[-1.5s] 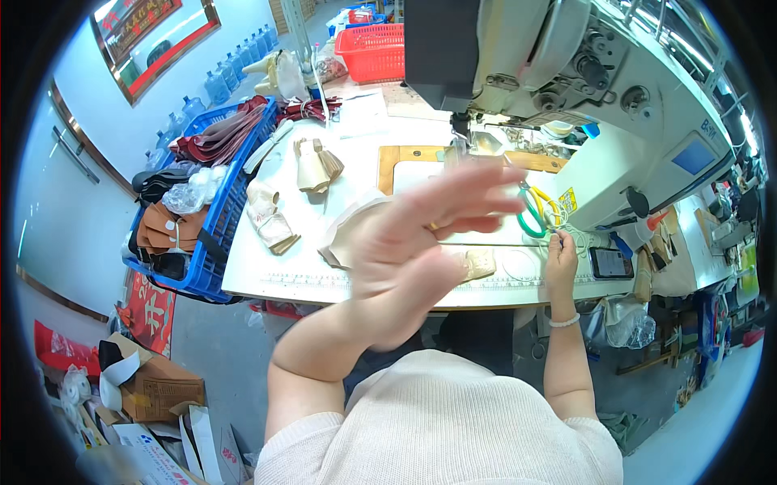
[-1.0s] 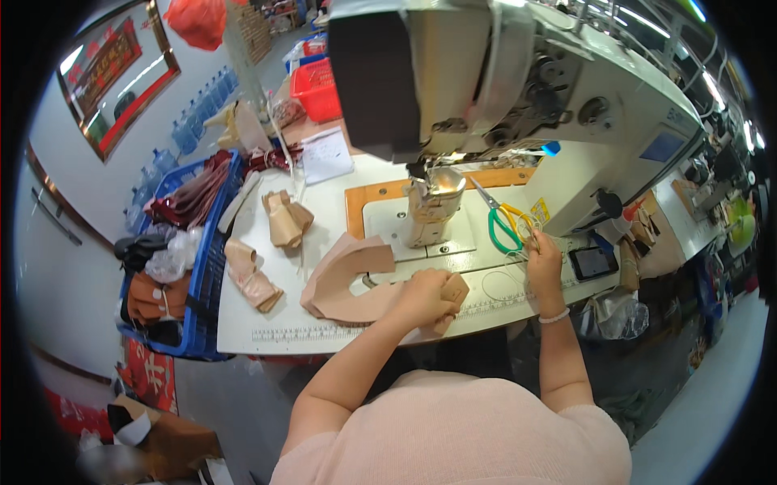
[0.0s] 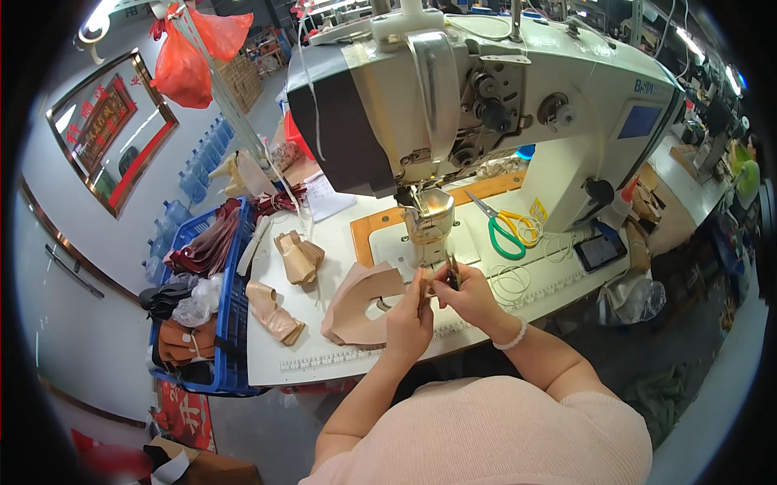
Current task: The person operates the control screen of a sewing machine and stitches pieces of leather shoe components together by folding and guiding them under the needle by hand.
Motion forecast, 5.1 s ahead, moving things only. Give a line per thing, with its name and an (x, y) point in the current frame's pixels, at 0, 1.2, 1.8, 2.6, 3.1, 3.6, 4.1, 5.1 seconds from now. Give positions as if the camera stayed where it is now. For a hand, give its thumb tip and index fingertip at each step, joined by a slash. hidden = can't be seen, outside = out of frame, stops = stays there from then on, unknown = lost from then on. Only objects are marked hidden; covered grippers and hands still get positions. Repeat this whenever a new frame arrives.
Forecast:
blue and green thread snips: (453, 272) (523, 267) stops
stack of small tan leather pieces: (425, 284) (388, 287) (441, 321) (460, 297) stops
left hand: (425, 302)/(418, 271) (359, 281)/(376, 303) (411, 287)/(423, 309) (454, 320)/(447, 316) stops
right hand: (431, 284)/(434, 286) (390, 305)/(395, 302) (453, 275)/(449, 275) (654, 147)/(660, 130) (647, 145)/(653, 115) (647, 143)/(653, 122) (650, 131)/(653, 112) (637, 142)/(642, 122)

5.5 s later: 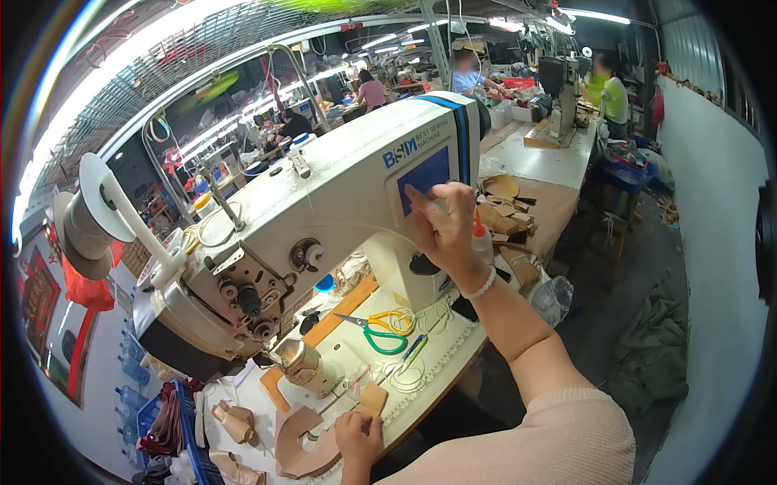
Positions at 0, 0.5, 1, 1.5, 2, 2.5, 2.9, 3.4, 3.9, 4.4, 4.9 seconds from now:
small tan leather heel piece: hidden hidden hidden hidden hidden hidden hidden hidden (369, 396) (353, 396) (337, 432)
right hand: (417, 213)/(408, 193) (430, 212)/(421, 193) (445, 215)/(436, 200) (455, 202)/(446, 180) (461, 198)/(451, 179) (460, 196)/(451, 176) (457, 201)/(445, 182) (408, 325)/(396, 322) (384, 383)/(375, 381) (362, 390)/(354, 384) (345, 425)/(341, 419)

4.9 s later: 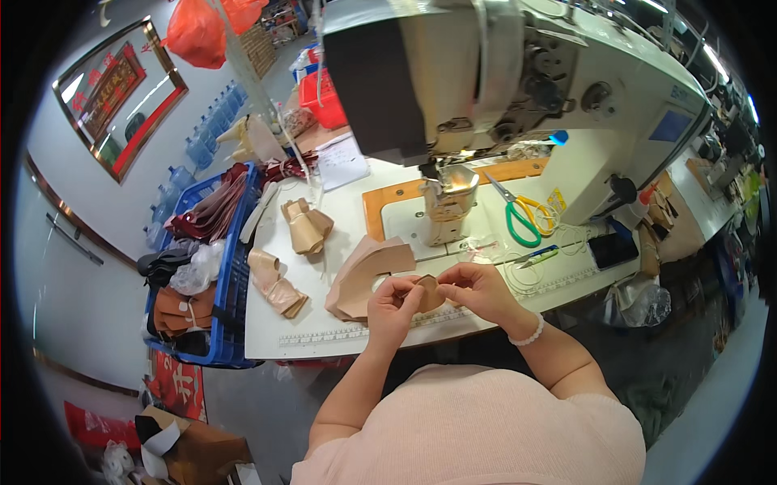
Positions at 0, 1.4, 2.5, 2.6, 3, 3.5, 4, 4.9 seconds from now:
small tan leather heel piece: (427, 292) (427, 204) (446, 221) (471, 279) (464, 288) (385, 256) (552, 289) (465, 211)
curved pink leather shoe upper: (353, 279) (353, 279) (353, 279) (353, 279) (353, 279) (355, 278) (374, 273) (397, 259)
left hand: (420, 289)/(416, 287) (426, 193)/(427, 195) (430, 232)/(435, 230) (453, 282)/(456, 281) (455, 314)/(450, 304) (380, 312)/(379, 298) (387, 277)/(375, 248) (399, 233)/(398, 222)
right hand: (441, 289)/(438, 281) (515, 288)/(518, 285) (473, 269)/(491, 247) (479, 275)/(482, 260) (475, 297)/(472, 274) (383, 251)/(386, 244) (555, 289)/(553, 280) (465, 200)/(467, 200)

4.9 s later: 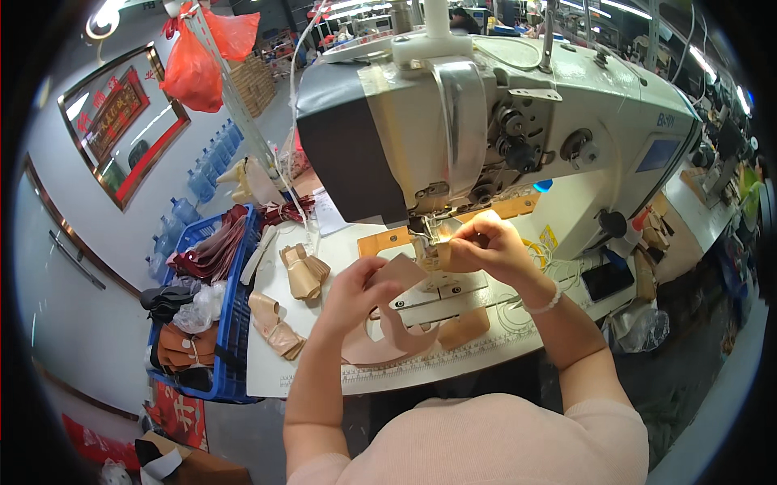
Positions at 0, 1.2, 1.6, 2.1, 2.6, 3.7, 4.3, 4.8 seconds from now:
small tan leather heel piece: (454, 256) (441, 240) (444, 238) (440, 234) (439, 229) (446, 245) stops
curved pink leather shoe upper: (391, 303) (394, 310) (401, 303) (393, 303) (410, 293) (410, 267) (416, 253) (414, 255)
left hand: (391, 279)/(391, 268) (414, 239)/(415, 234) (418, 261)/(425, 250) (416, 259)/(425, 252) (416, 246)/(416, 243) (412, 256)/(411, 253) (419, 237)/(422, 239) (418, 240)/(423, 241)
right hand: (453, 246)/(456, 245) (439, 241)/(446, 231) (457, 258)/(453, 255) (457, 256)/(452, 251) (461, 236)/(445, 228) (451, 241)/(450, 233) (441, 229)/(447, 228) (440, 229)/(446, 226)

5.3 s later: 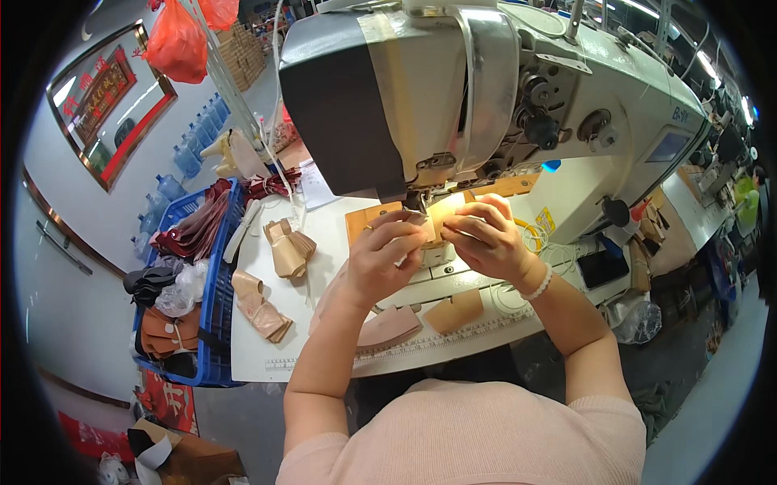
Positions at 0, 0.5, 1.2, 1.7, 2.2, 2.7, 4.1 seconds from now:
small tan leather heel piece: (446, 213) (436, 211) (391, 214) (392, 226) (367, 225) stops
curved pink leather shoe upper: (340, 289) (411, 224) (364, 271) (368, 273) hidden hidden hidden
small tan leather heel piece: hidden hidden hidden (448, 307) (449, 290) (430, 306) (413, 232)
left hand: (414, 245)/(422, 237) (409, 233)/(416, 226) (386, 172)/(386, 161) (408, 210)/(410, 203) (418, 276)/(426, 281) (422, 302)/(417, 296) (411, 218)/(411, 220)
right hand: (457, 243)/(449, 234) (455, 232)/(444, 215) (463, 325)/(460, 316) (462, 314)/(460, 309) (468, 290)/(463, 287) (438, 300)/(433, 291) (485, 305)/(488, 300)

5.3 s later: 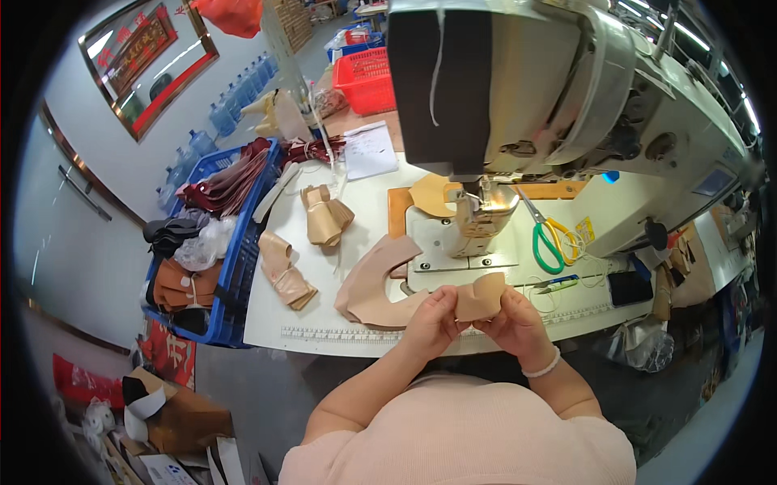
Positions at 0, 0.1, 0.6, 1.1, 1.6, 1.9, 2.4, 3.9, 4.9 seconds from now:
small tan leather heel piece: (480, 298) (483, 303) (499, 304) (477, 294) (410, 282) (444, 287) (487, 219) (490, 216) (492, 204)
curved pink leather shoe upper: (363, 285) (363, 285) (361, 280) (380, 260) (314, 380) (258, 382) (441, 253) (454, 262) (463, 209)
left hand: (454, 293)/(460, 294) (456, 304)/(455, 302) (393, 259)/(389, 251) (382, 277)/(384, 274) (305, 439)/(313, 430) (225, 315)/(228, 310) (460, 214)/(460, 216) (455, 229)/(459, 206) (453, 222)/(464, 216)
right hand: (510, 285)/(493, 275) (506, 292)/(505, 263) (512, 295)/(505, 289) (483, 290)/(480, 284) (412, 271)/(413, 268) (450, 280)/(451, 276) (488, 206)/(487, 208) (493, 235)/(496, 222) (503, 229)/(499, 219)

